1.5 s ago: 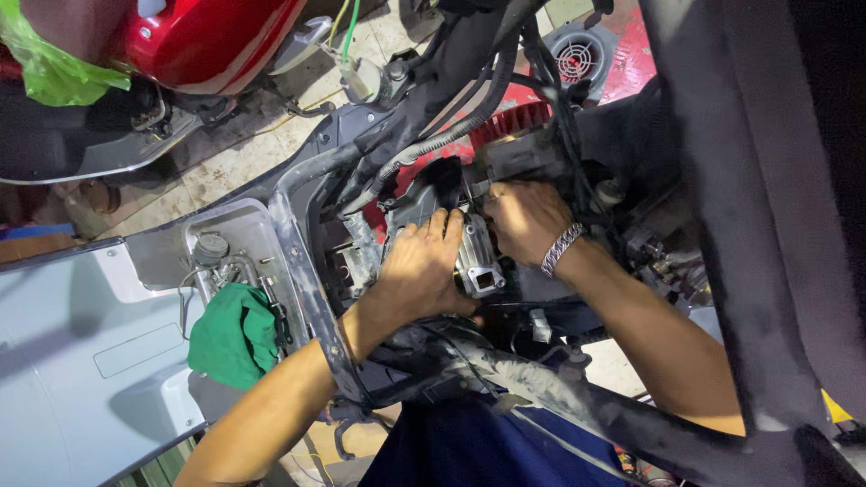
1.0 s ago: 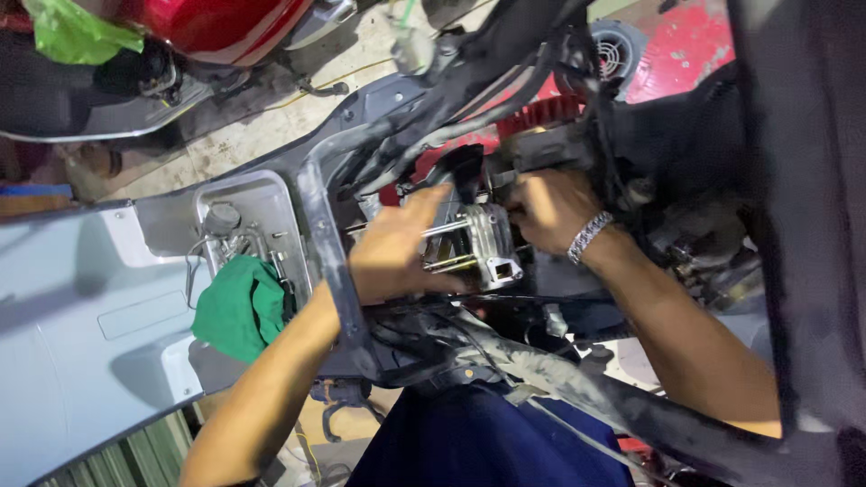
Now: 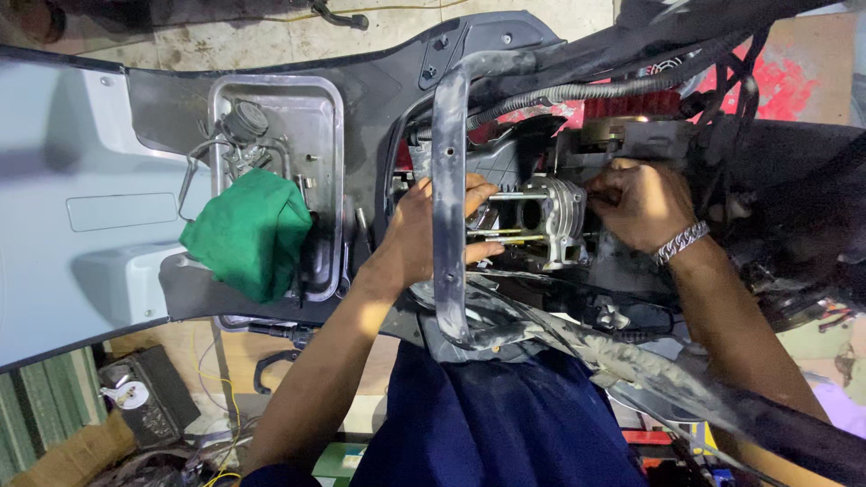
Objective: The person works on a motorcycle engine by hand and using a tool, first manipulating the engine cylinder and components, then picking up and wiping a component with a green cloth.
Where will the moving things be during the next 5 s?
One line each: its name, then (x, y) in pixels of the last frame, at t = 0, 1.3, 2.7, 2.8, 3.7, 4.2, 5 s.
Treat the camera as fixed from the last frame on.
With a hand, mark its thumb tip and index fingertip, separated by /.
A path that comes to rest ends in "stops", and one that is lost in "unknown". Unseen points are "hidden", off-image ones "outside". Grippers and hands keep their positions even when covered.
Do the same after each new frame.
left hand: (499, 253)/(489, 187) (573, 221)/(543, 218) (559, 217)/(539, 199) (558, 213)/(539, 196) (563, 223)/(548, 209) (558, 224)/(540, 209) (562, 217)/(550, 205)
right hand: (594, 205)/(589, 187) (596, 204)/(592, 181) (605, 193)/(612, 181) (607, 196)/(606, 183) (610, 208)/(603, 195) (610, 212)/(605, 201) (615, 231)/(612, 217)

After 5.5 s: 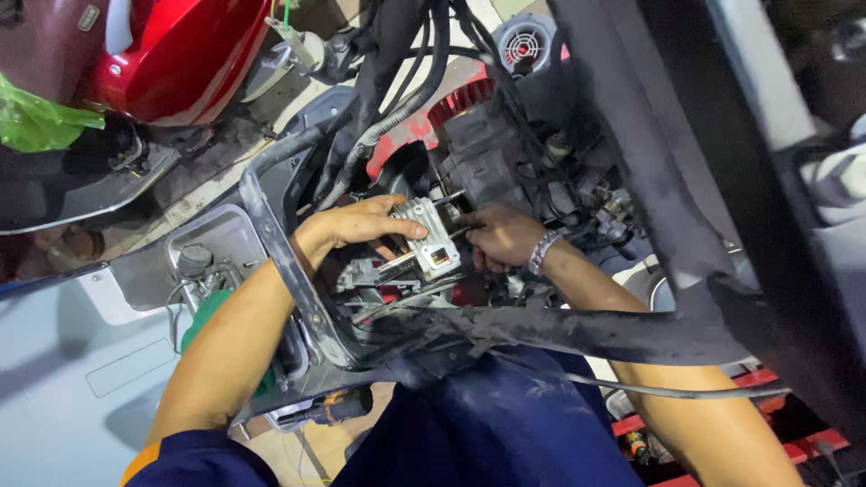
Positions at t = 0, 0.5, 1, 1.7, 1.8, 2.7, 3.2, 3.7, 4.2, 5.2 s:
silver finned engine cylinder: (428, 237) (418, 246) (414, 243) (429, 240) (425, 239) (421, 244) (431, 235) (424, 238) (416, 241) (414, 255)
left hand: (422, 230)/(415, 207) (414, 240)/(399, 215) (412, 247)/(397, 220) (382, 236)/(376, 227) (410, 239)/(390, 223) (407, 253)/(387, 219) (395, 293)/(392, 271) (395, 283)/(390, 289) (394, 279)/(390, 282) (425, 284)/(411, 257)
right hand: (472, 238)/(452, 227) (473, 239)/(452, 231) (471, 236)/(449, 227) (477, 246)/(462, 221) (472, 261)/(451, 229) (462, 288)/(438, 232) (449, 271)/(457, 229) (432, 281)/(445, 217) (420, 279)/(416, 200) (454, 281)/(385, 222)

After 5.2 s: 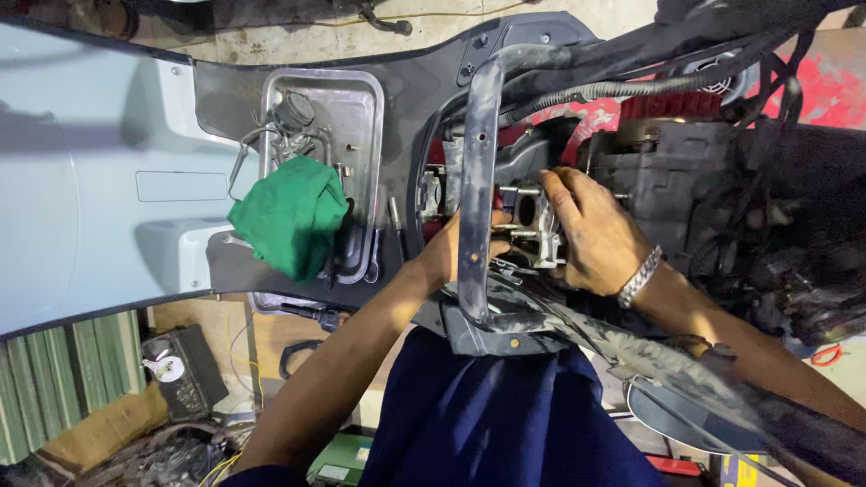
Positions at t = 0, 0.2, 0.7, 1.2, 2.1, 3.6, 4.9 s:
silver finned engine cylinder: (547, 222) (543, 224) (546, 227) (559, 223) (557, 210) (595, 213) (534, 218)
left hand: (508, 250)/(505, 216) (472, 207)/(493, 205) (504, 246)/(491, 240) (505, 272)/(511, 167) (539, 249)/(557, 158) (545, 260)/(596, 162) (571, 206)/(545, 217)
right hand: (563, 267)/(542, 173) (570, 257)/(542, 173) (555, 260)/(545, 174) (580, 282)/(598, 149) (577, 222)/(578, 194) (612, 248)/(601, 209) (564, 299)/(546, 261)

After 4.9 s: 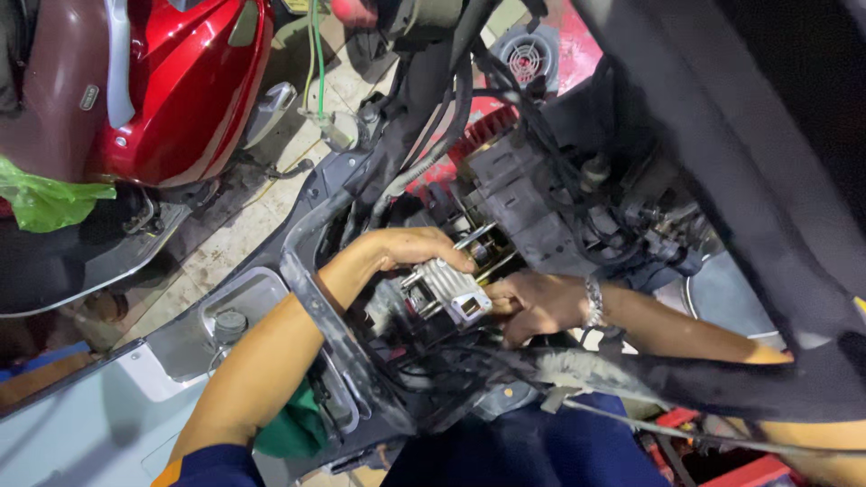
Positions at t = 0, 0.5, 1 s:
right hand: (511, 344)/(482, 318) (496, 346)/(466, 320) (500, 348)/(462, 311)

